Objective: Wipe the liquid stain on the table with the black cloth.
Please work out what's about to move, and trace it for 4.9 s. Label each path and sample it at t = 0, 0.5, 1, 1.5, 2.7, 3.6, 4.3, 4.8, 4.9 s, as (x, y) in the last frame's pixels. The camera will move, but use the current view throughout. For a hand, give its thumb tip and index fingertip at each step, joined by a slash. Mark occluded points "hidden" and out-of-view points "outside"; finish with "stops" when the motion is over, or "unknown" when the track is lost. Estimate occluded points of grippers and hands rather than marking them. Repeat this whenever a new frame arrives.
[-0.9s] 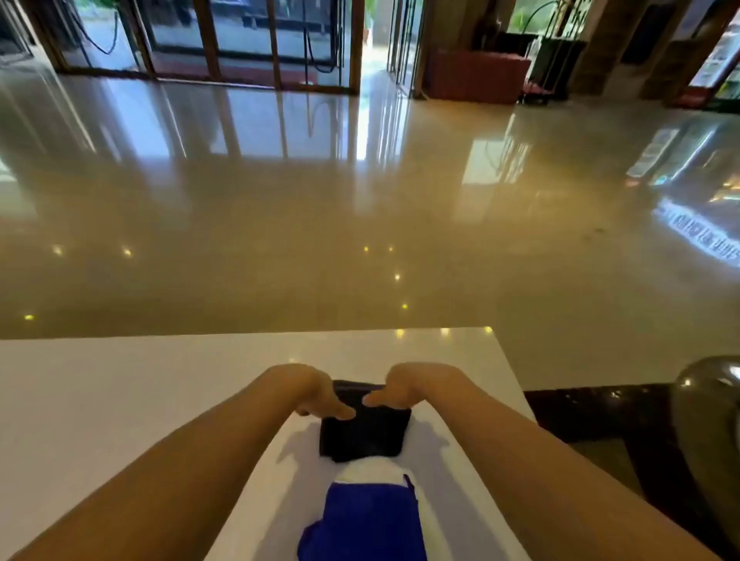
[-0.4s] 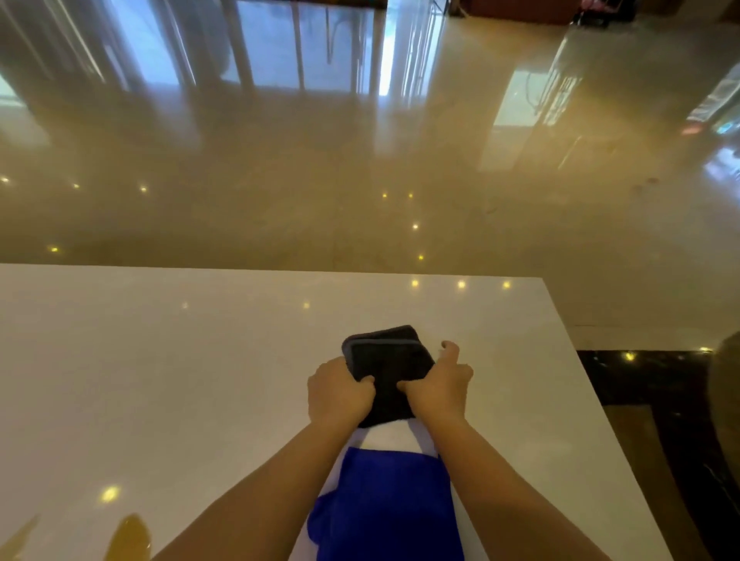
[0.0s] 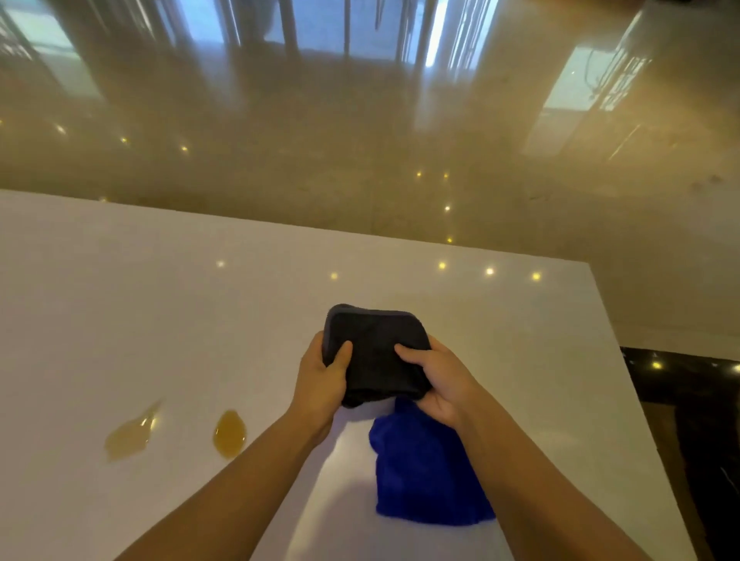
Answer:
black cloth: (375, 355) (261, 432) (297, 309) (258, 486) (154, 331) (112, 370) (176, 326) (291, 459) (273, 374)
left hand: (351, 340)/(347, 327) (164, 448)/(138, 430) (122, 516)/(74, 496) (121, 514)/(72, 491) (125, 519)/(78, 496) (124, 515)/(71, 492) stops
right hand: (393, 350)/(391, 333) (316, 397)/(336, 367) (250, 325)/(271, 289) (195, 559)/(201, 482) (95, 364)/(114, 320) (73, 437)/(57, 393) (117, 369)/(130, 325) (232, 529)/(237, 456) (219, 416)/(232, 364)

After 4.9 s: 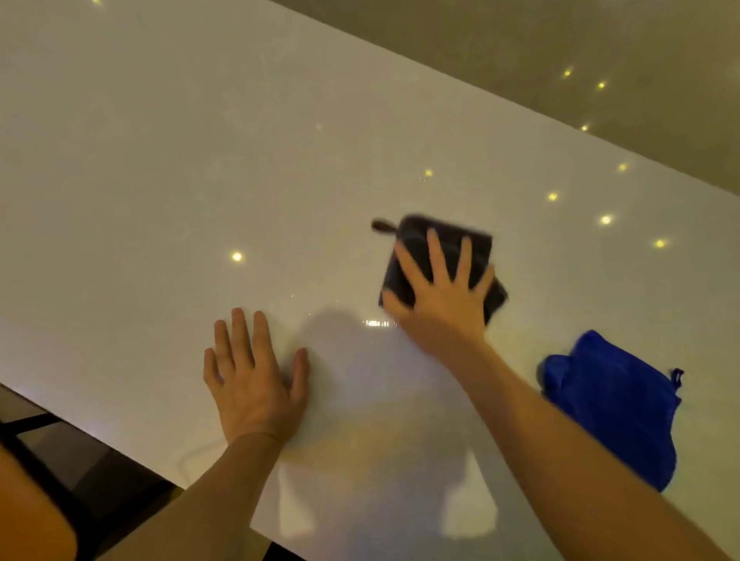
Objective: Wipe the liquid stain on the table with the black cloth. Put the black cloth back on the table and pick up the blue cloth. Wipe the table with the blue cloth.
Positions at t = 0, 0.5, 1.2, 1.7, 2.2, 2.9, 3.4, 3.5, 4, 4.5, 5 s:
black cloth: (441, 271) (393, 399) (423, 433) (670, 285) (658, 291) stops
blue cloth: (616, 405) (616, 405) (616, 405) (616, 405) (606, 429) (429, 314) (321, 438) (327, 424) (362, 307) (405, 181) (500, 261)
left hand: (297, 350)/(255, 316) (297, 354)/(254, 319) (397, 420)/(399, 413) (655, 275)/(647, 259) (612, 407)/(613, 399) (262, 300)/(224, 256) (267, 308)/(231, 264) stops
right hand: (385, 295)/(402, 247) (321, 421)/(352, 366) (450, 447)/(450, 427) outside (623, 424)/(627, 409) (373, 339)/(370, 287) (277, 484)/(255, 432) (313, 463)/(276, 439) (307, 337)/(304, 294) (353, 175)/(363, 145) (443, 238)/(467, 208)

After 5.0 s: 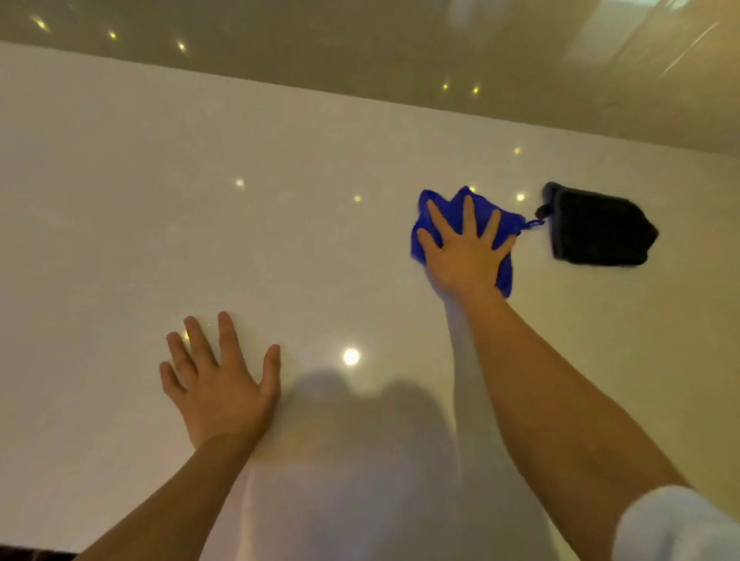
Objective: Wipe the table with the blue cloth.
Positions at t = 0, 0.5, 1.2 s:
blue cloth: (466, 239) (467, 297) (448, 447)
left hand: (270, 352)/(221, 321) (266, 351)/(218, 320) (432, 460)/(430, 454)
right hand: (412, 234)/(423, 203) (418, 295)/(427, 259) (461, 469)/(449, 455)

